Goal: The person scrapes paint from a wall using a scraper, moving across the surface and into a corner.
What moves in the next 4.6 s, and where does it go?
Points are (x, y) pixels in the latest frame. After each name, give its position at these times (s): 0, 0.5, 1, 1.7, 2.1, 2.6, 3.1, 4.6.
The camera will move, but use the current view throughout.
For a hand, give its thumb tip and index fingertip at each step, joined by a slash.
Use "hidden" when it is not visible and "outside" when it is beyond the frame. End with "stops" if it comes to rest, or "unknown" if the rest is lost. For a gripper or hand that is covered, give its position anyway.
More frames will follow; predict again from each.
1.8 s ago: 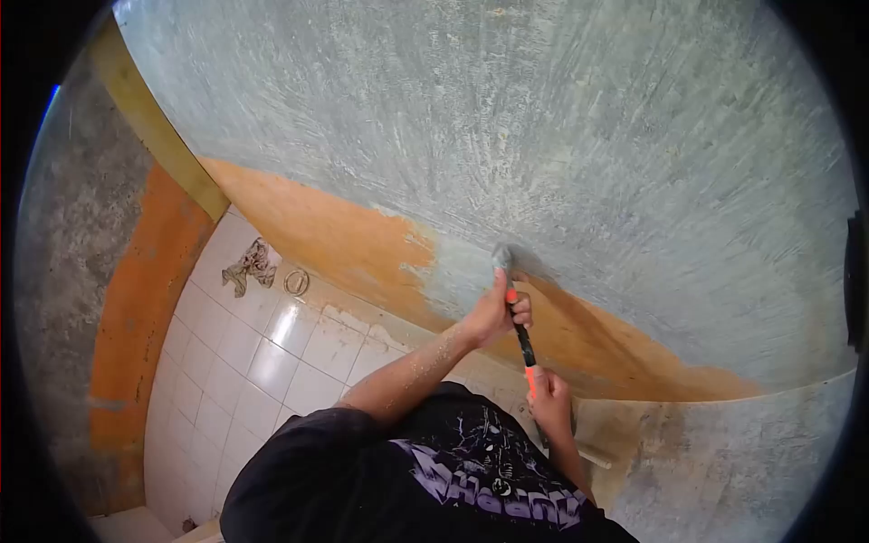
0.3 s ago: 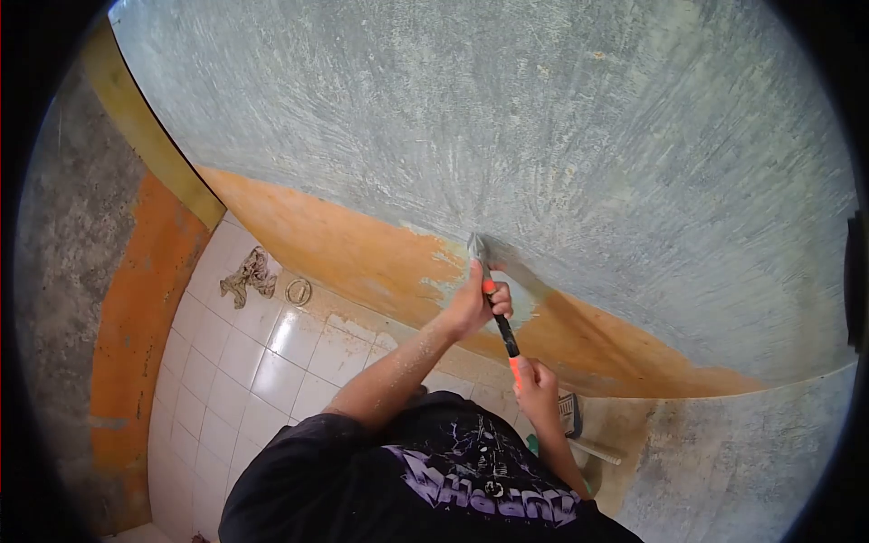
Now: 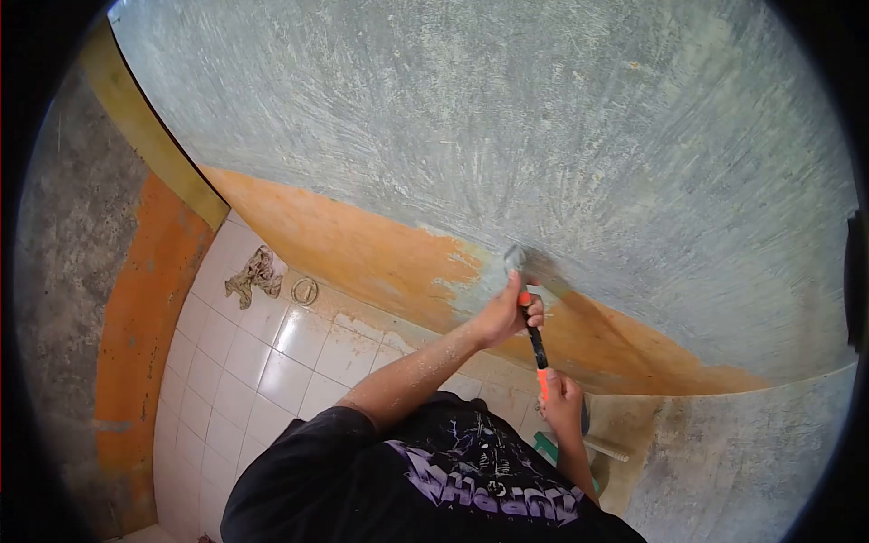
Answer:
scraper with black and orange handle: (532, 329) (544, 337) (571, 349) (568, 345) (558, 336) (574, 348) stops
left hand: (511, 269)/(540, 287) (535, 278)/(551, 297) (568, 294)/(577, 314) (560, 289)/(568, 312) (539, 279)/(558, 298) (561, 290)/(576, 311) stops
right hand: (546, 370)/(537, 380) (556, 390)/(544, 389) (578, 390)/(564, 393) (576, 387)/(566, 386) (573, 380)/(564, 381) (587, 390)/(577, 391) stops

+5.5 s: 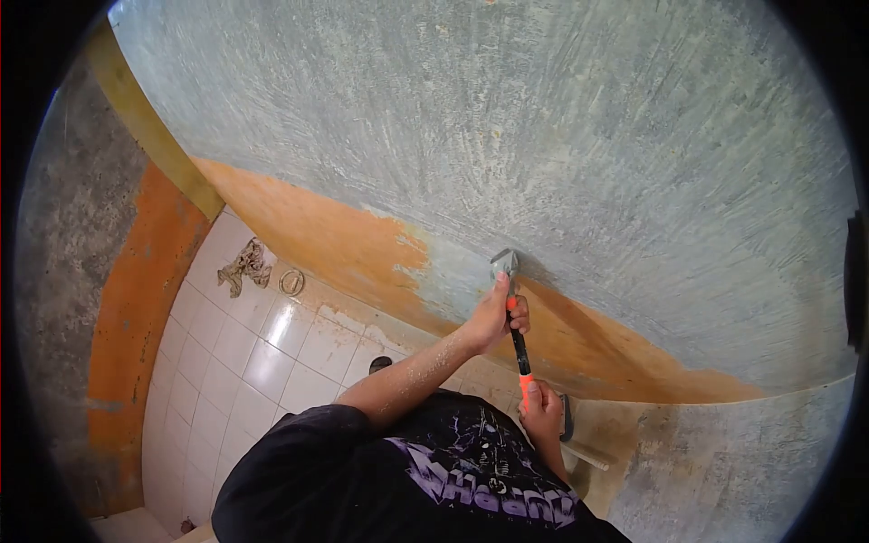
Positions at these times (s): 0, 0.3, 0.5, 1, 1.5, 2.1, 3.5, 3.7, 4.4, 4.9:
scraper with black and orange handle: (517, 334) (511, 332) (513, 333) (510, 335) (507, 335) (509, 334) (473, 314) (451, 302) (437, 293) (390, 273)
left hand: (498, 269)/(517, 294) (488, 266)/(509, 289) (491, 269)/(512, 292) (491, 270)/(511, 293) (492, 269)/(509, 293) (488, 268)/(509, 291) (443, 247)/(469, 271) (421, 238)/(450, 259) (402, 229)/(429, 248) (357, 211)/(380, 232)
right hand: (531, 384)/(523, 387) (527, 380)/(520, 383) (531, 383)/(524, 386) (524, 382)/(515, 387) (519, 383)/(510, 392) (525, 384)/(516, 389) (495, 368)/(490, 375) (480, 356)/(478, 363) (464, 344)/(462, 355) (415, 319)/(418, 332)

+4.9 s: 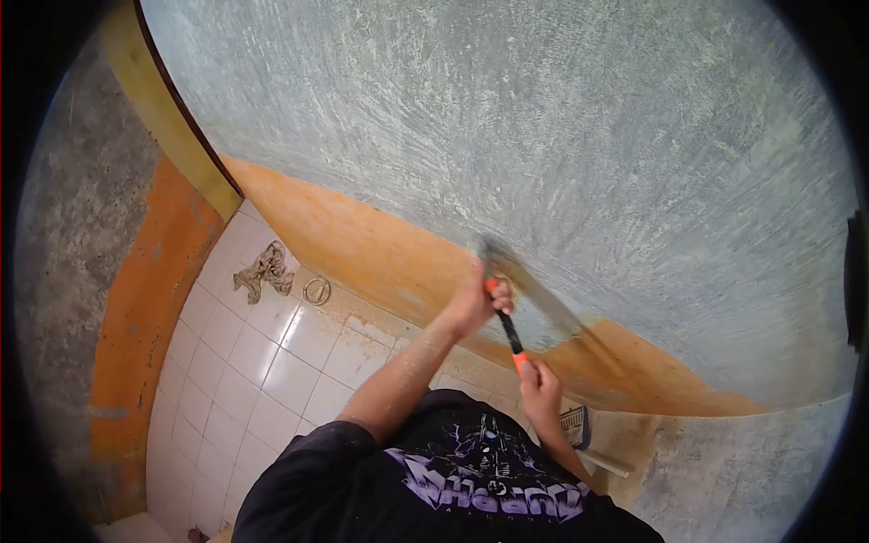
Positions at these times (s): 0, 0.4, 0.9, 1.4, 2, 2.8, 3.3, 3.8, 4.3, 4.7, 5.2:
scraper with black and orange handle: (505, 319) (507, 324) (488, 328) (564, 368) (577, 369) (572, 364) (563, 356) (566, 356) (547, 345) stops
left hand: (473, 253)/(497, 277) (485, 261)/(506, 286) (463, 266)/(483, 290) (565, 317)/(577, 337) (585, 313)/(585, 335) (575, 307)/(580, 326) (559, 296)/(567, 318) (557, 295)/(569, 316) (536, 283)/(552, 305) stops
right hand: (527, 363)/(524, 373) (522, 373)/(518, 378) (503, 375)/(498, 375) (567, 409)/(548, 409) (575, 403)/(558, 405) (572, 400)/(557, 403) (567, 393)/(552, 398) (569, 394)/(556, 401) (553, 389)/(544, 394) stops

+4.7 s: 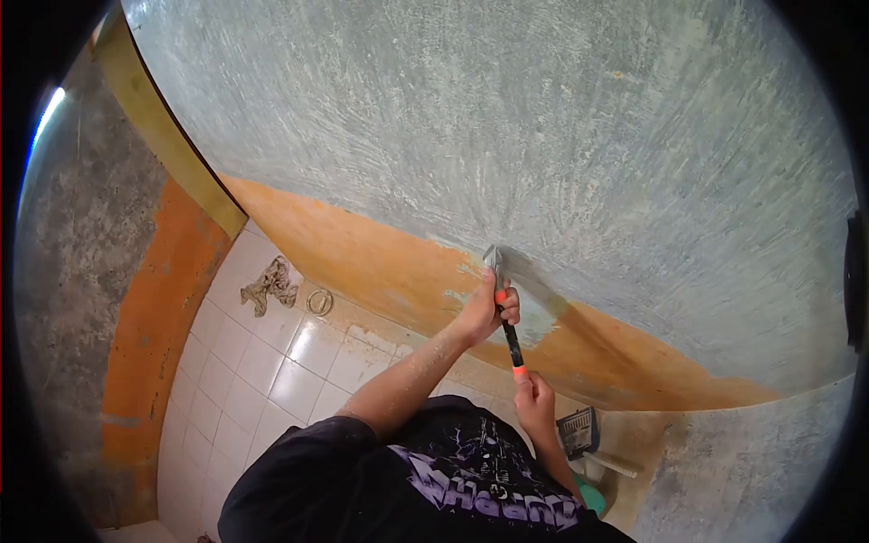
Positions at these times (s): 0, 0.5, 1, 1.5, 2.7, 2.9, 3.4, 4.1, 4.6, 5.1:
scraper with black and orange handle: (509, 329) (509, 330) (510, 331) (492, 324) (488, 324) (485, 323) (472, 316) (466, 313) (450, 306) (448, 311)
left hand: (489, 265)/(510, 289) (485, 266)/(507, 289) (488, 266)/(507, 292) (471, 258)/(489, 283) (466, 256)/(490, 278) (462, 255)/(486, 277) (448, 248)/(473, 272) (442, 247)/(468, 271) (429, 242)/(451, 267) (432, 246)/(452, 268)
right hand: (523, 377)/(518, 381) (520, 376)/(516, 382) (520, 380)/(514, 385) (505, 374)/(500, 380) (499, 373)/(492, 381) (498, 371)/(492, 380) (486, 364)/(485, 374) (478, 358)/(476, 369) (466, 352)/(463, 364) (459, 358)/(455, 372)

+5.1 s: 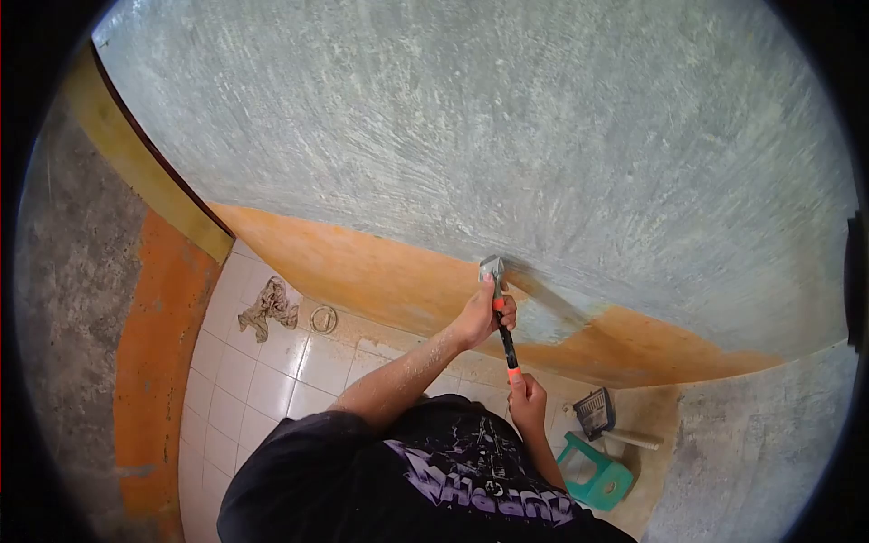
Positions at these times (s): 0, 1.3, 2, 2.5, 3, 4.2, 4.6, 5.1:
scraper with black and orange handle: (504, 333) (534, 339) (525, 333) (506, 324) (521, 336) (504, 325) (520, 334) (503, 324)
left hand: (485, 271)/(506, 291) (514, 274)/(535, 294) (502, 267)/(524, 291) (477, 261)/(504, 282) (500, 267)/(525, 290) (472, 259)/(503, 280) (495, 265)/(519, 290) (470, 261)/(499, 278)
right hand: (516, 375)/(511, 387) (543, 380)/(536, 392) (538, 378)/(533, 390) (528, 371)/(524, 383) (535, 381)/(528, 392) (526, 371)/(524, 386) (536, 382)/(531, 400) (525, 370)/(526, 387)

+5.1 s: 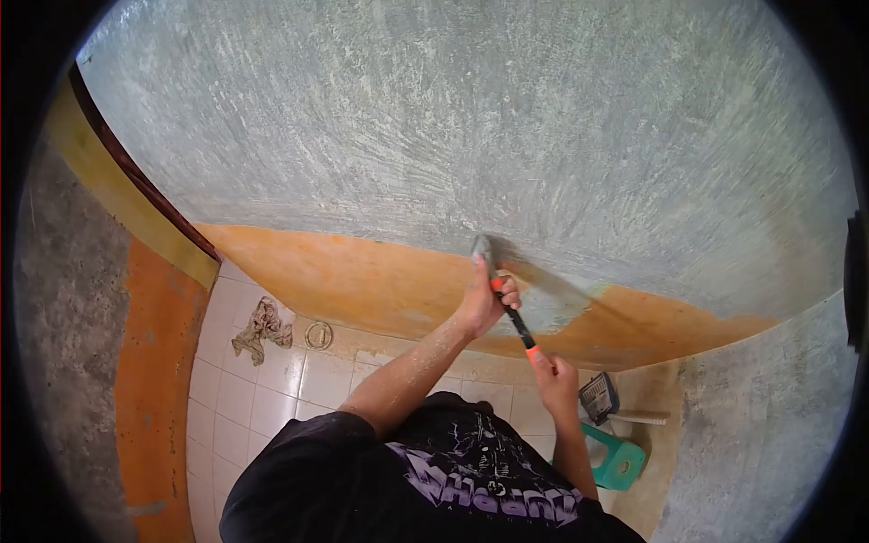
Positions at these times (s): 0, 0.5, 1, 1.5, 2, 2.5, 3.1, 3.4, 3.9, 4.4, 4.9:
scraper with black and orange handle: (513, 314) (515, 317) (530, 323) (525, 357) (609, 428) (673, 417) (723, 359) (726, 352) stops
left hand: (475, 255)/(504, 269) (486, 255)/(506, 283) (508, 258)/(527, 283) (533, 315)/(537, 334) (635, 399)/(630, 409) (692, 391)/(689, 394) (737, 332)/(737, 339) (739, 324)/(738, 337) stops
right hand: (539, 355)/(541, 372) (538, 361)/(538, 378) (546, 366)/(546, 385) (506, 395)/(509, 402) (583, 453)/(582, 457) (654, 444)/(652, 444) (709, 392)/(702, 385) (713, 386)/(705, 378) stops

